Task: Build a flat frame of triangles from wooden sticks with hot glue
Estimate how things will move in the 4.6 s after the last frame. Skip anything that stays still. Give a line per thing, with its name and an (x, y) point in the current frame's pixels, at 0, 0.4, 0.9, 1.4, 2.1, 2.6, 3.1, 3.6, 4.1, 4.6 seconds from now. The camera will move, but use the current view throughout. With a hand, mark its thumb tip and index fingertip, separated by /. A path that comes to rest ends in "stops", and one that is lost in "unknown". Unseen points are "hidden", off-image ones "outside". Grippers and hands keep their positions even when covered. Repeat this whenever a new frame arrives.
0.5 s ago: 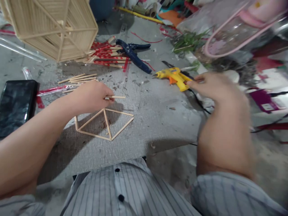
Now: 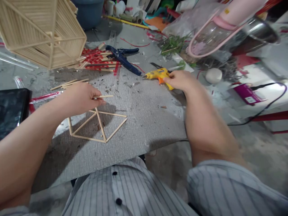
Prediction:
yellow hot glue gun: (161, 75) (161, 75) (180, 66) (169, 85) (155, 105) (149, 108) (148, 109) (146, 108) (148, 109) (149, 106)
short wooden stick: (106, 99) (104, 98) (115, 111) (117, 113) stops
right hand: (163, 81)/(166, 81) (162, 80)/(165, 82) (168, 82)/(173, 80) (163, 101)/(162, 96) (153, 119)/(159, 112) (147, 121)/(160, 114) (149, 120)/(159, 114) (146, 120)/(160, 114) (147, 121)/(159, 114) (148, 119)/(159, 112)

